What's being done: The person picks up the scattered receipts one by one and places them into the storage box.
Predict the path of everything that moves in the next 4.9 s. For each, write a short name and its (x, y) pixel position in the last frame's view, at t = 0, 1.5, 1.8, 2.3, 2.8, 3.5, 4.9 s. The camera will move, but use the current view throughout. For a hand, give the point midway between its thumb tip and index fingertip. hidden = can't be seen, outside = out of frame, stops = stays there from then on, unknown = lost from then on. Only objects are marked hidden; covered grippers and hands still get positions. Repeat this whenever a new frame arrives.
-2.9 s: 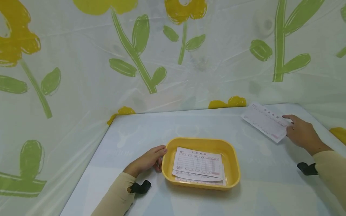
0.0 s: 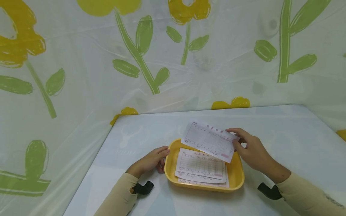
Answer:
white printed paper receipt: (209, 141) (197, 152) (197, 155) (197, 156) (198, 159) stops
right hand: (229, 136) (214, 145) (213, 147) (213, 149) (213, 150) (212, 152) (211, 155)

